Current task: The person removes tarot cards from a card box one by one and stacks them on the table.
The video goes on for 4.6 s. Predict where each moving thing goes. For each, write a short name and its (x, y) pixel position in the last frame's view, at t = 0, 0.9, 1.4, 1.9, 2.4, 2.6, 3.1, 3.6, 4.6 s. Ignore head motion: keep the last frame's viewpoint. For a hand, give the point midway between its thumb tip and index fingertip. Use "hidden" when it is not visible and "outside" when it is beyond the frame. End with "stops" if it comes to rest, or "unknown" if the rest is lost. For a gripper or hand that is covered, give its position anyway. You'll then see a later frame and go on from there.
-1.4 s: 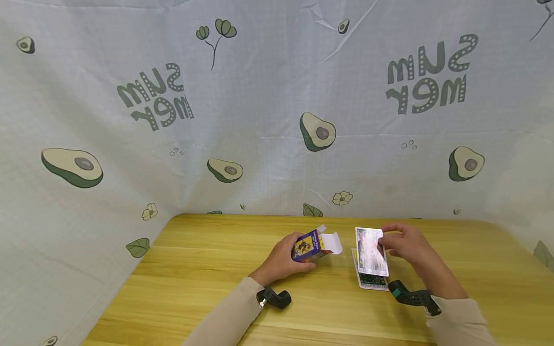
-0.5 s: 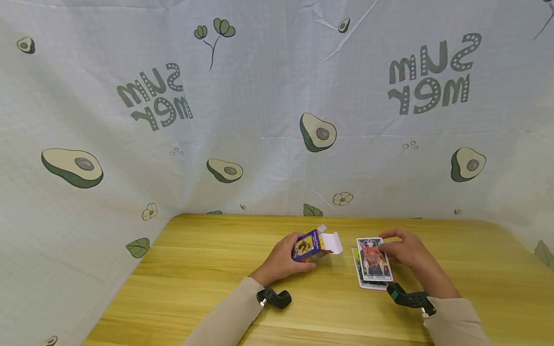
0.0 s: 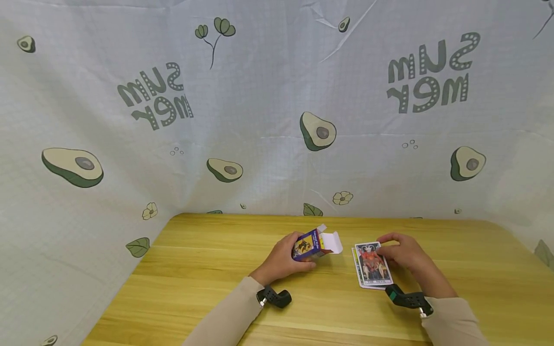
dark tarot card with red figure (The Devil): (373, 263) (366, 275) (372, 265) stops

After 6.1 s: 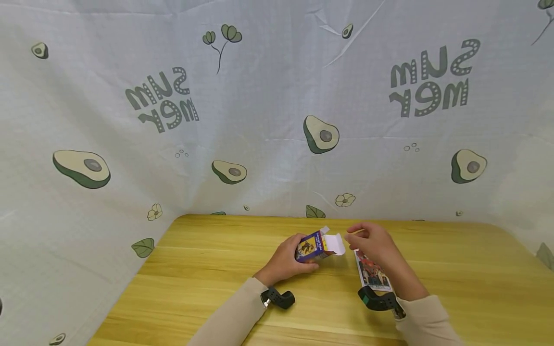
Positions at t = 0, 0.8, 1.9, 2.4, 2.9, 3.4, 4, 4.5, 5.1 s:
tarot card with sun and purple angel (The Lovers): hidden hidden hidden (327, 241) (331, 243) (334, 242) (339, 240) (342, 239) (344, 239)
right hand: (358, 236) (344, 245) (340, 251) (341, 250) (347, 247) (355, 243) (365, 240) (370, 239) (376, 238)

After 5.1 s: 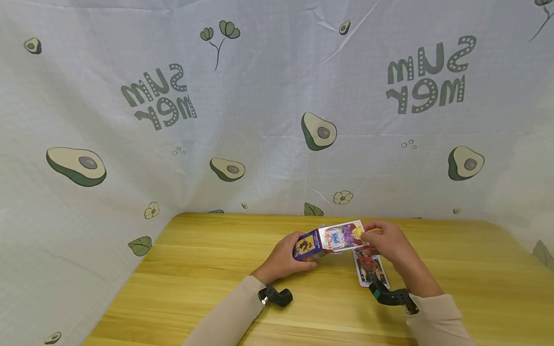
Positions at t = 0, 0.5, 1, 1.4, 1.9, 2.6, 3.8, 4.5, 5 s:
tarot card with sun and purple angel (The Lovers): (342, 236) (348, 235) (356, 232) (359, 233) (363, 234) (367, 239) (376, 249) (375, 254) (377, 258)
right hand: (373, 235) (381, 235) (386, 234) (388, 233) (391, 231) (394, 230) (395, 232) (392, 236) (393, 240)

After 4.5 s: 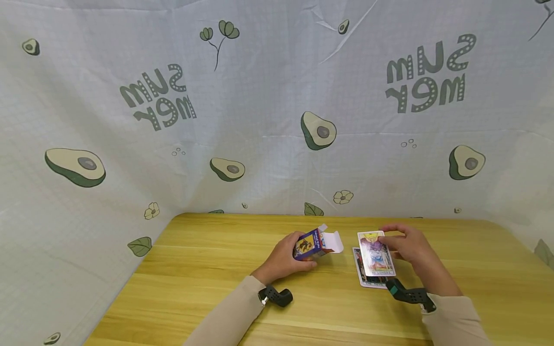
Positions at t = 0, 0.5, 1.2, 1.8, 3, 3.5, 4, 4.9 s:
tarot card with sun and purple angel (The Lovers): (376, 254) (378, 258) (376, 261) (375, 263) (372, 266) stops
right hand: (392, 236) (393, 240) (393, 246) (391, 248) (388, 250) stops

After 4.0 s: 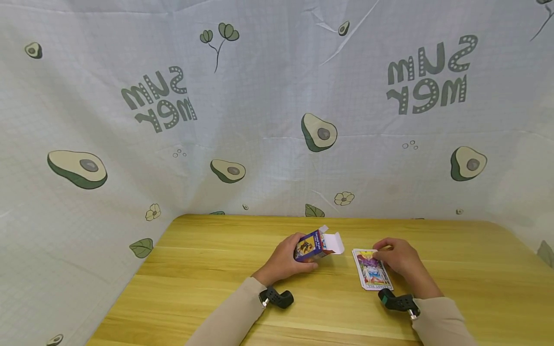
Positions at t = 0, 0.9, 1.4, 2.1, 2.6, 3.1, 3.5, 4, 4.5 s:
right hand: (387, 254) (388, 254) (388, 254) (388, 251) (379, 240) (365, 234) (356, 232) (346, 233) (341, 239)

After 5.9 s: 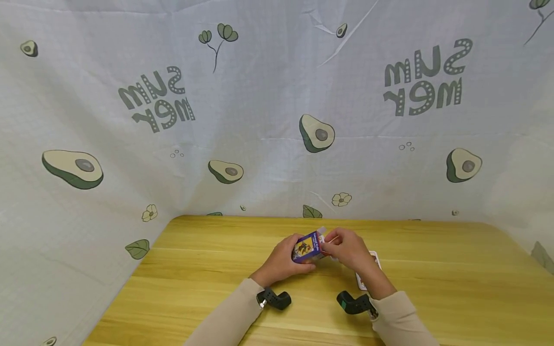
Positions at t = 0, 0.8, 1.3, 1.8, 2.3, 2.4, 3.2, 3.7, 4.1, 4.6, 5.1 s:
pale tarot card with oval wreath (The World): hidden hidden (324, 240) (325, 241) (328, 241) (329, 241) (333, 241) (335, 240) (338, 239) (342, 237) (348, 236)
right hand: (336, 246) (336, 247) (336, 246) (339, 245) (346, 243) (347, 243) (354, 240) (361, 238) (365, 237) (371, 235) (378, 234)

